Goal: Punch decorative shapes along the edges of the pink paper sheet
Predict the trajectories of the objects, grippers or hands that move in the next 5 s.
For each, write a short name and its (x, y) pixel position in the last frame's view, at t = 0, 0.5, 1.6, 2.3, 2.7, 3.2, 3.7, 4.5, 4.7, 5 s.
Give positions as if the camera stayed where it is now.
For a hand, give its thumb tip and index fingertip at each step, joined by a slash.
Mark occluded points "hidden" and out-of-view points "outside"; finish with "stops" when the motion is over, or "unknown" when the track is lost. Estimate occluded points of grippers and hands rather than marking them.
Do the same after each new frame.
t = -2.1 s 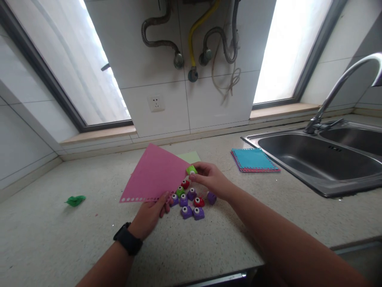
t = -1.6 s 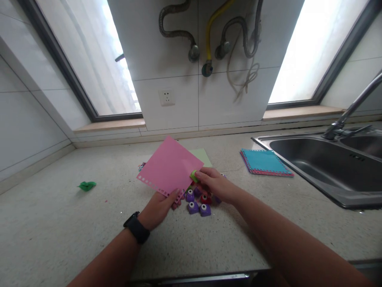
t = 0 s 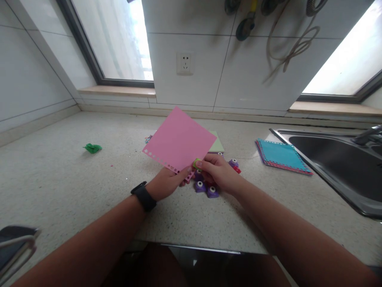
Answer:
pink paper sheet: (179, 141) (177, 140) (176, 139) (176, 139) (174, 142) (172, 143) (170, 141) (169, 141) (167, 138) (163, 138)
green craft punch: (196, 164) (196, 164) (196, 164) (196, 164) (197, 166) (198, 165) (209, 160) (216, 167) stops
left hand: (193, 166)/(191, 178) (193, 167)/(190, 178) (191, 168)/(186, 182) (192, 168)/(186, 184) (195, 171)/(186, 185) (195, 170)/(187, 185) (189, 166)/(196, 175) (185, 165)/(193, 169) (185, 162)/(192, 167) (182, 160)/(186, 165)
right hand: (194, 162)/(197, 170) (194, 162)/(196, 169) (194, 162)/(197, 170) (194, 164)/(196, 171) (193, 167)/(196, 172) (194, 164)/(197, 171) (206, 159)/(213, 168) (216, 170)/(217, 170) (215, 171)/(217, 172) (213, 170)/(214, 173)

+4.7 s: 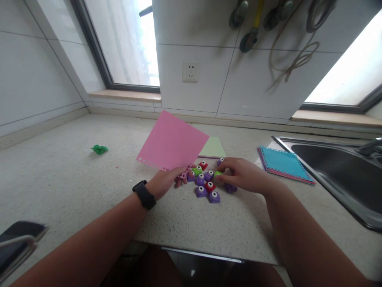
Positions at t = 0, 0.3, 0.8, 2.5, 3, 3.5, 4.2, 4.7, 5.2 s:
pink paper sheet: (172, 143) (167, 142) (165, 144) (158, 146) (166, 147) (170, 158) (173, 162) (178, 161) (180, 157)
purple craft punch: (191, 176) (191, 176) (191, 176) (196, 176) (220, 150) (238, 147) (234, 151) (224, 157) (216, 160)
left hand: (188, 167)/(195, 172) (185, 164)/(189, 169) (186, 164)/(186, 169) (182, 159)/(178, 164) (187, 165)/(186, 174) (197, 170)/(198, 169) (203, 173)/(202, 174) (200, 173)/(200, 174) (193, 177)/(191, 172)
right hand: (217, 177)/(219, 177) (215, 176)/(216, 178) (217, 166)/(216, 165) (195, 176)/(194, 172) (225, 145)/(226, 150) (231, 157)/(237, 141) (227, 162)/(233, 146) (220, 161)/(218, 157) (213, 158)/(214, 168)

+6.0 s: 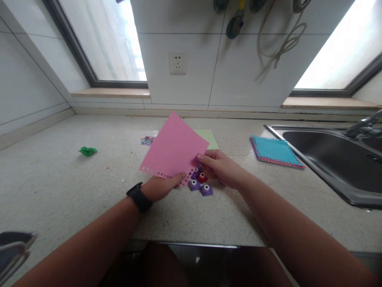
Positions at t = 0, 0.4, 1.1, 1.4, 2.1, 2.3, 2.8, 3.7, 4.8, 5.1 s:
pink paper sheet: (175, 148) (174, 149) (173, 148) (172, 146) (171, 146) (170, 145) (170, 145) (168, 144) (164, 145) (169, 142)
purple craft punch: (198, 159) (198, 159) (194, 162) (194, 163) (193, 164) (193, 164) (193, 163) (193, 164) (210, 155) (209, 167)
left hand: (185, 173)/(188, 170) (185, 172)/(185, 175) (185, 172)/(188, 170) (185, 172)/(186, 172) (185, 172)/(186, 174) (185, 172)/(185, 175) (185, 172)/(184, 175) (186, 172)/(186, 178) (181, 167)/(178, 181) (181, 166)/(183, 175)
right hand: (196, 156)/(200, 165) (195, 157)/(205, 164) (191, 160)/(196, 167) (190, 161)/(193, 168) (188, 162)/(194, 170) (188, 162)/(194, 170) (188, 162)/(194, 169) (188, 163)/(193, 170) (206, 155)/(207, 162) (207, 167)/(207, 169)

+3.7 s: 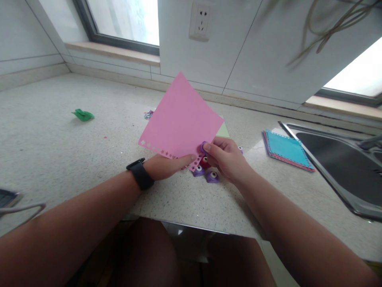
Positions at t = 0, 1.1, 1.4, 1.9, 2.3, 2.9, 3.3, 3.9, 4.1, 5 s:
pink paper sheet: (180, 120) (174, 121) (181, 118) (173, 115) (165, 114) (166, 115) (172, 122) (174, 134) (173, 136) (180, 133)
purple craft punch: (204, 147) (222, 141) (218, 154) (218, 162) stops
purple craft punch: hidden hidden hidden (227, 141) (227, 141) (227, 142) (242, 122) (251, 121) (250, 122) (227, 135)
left hand: (196, 155)/(194, 162) (191, 149)/(185, 163) (192, 148)/(191, 157) (188, 142)/(187, 152) (185, 138)/(185, 145) (186, 140)/(182, 149) (189, 147)/(187, 150) (197, 145)/(191, 141) (196, 146)/(190, 142) (193, 154)/(189, 145)
right hand: (203, 144)/(205, 154) (221, 140)/(219, 148) (219, 154)/(217, 155) (220, 156)/(218, 160) (231, 137)/(228, 140) (225, 143)/(227, 141) (239, 124)/(244, 124) (241, 131)/(247, 118) (241, 132)/(247, 120) (225, 132)/(221, 144)

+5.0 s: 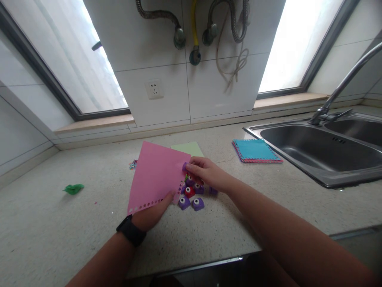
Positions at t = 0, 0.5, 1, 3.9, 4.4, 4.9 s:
pink paper sheet: (158, 175) (160, 173) (158, 171) hidden (156, 163) (153, 157)
purple craft punch: (186, 167) (186, 169) (183, 172) (182, 169) (196, 163) (202, 166)
right hand: (184, 166)/(188, 174) (183, 167)/(188, 175) (179, 169)/(185, 177) (180, 164)/(184, 174) (191, 164)/(193, 162) (195, 165)/(202, 166)

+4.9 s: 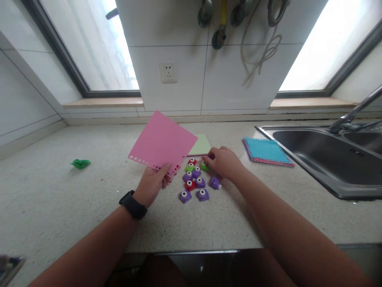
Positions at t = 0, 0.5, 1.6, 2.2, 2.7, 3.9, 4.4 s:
red craft punch: (192, 162) (192, 162) (192, 162) (201, 149) (209, 141) stops
left hand: (171, 164)/(172, 176) (173, 164)/(172, 177) (170, 161)/(171, 172) (171, 162)/(171, 176) (174, 165)/(172, 179) (174, 165)/(170, 182) (174, 166)/(170, 183)
right hand: (203, 156)/(210, 159) (206, 155)/(210, 159) (207, 156)/(206, 154) (201, 150)/(203, 148) (210, 143)/(215, 142) (204, 150)/(204, 143) (204, 151)/(204, 143)

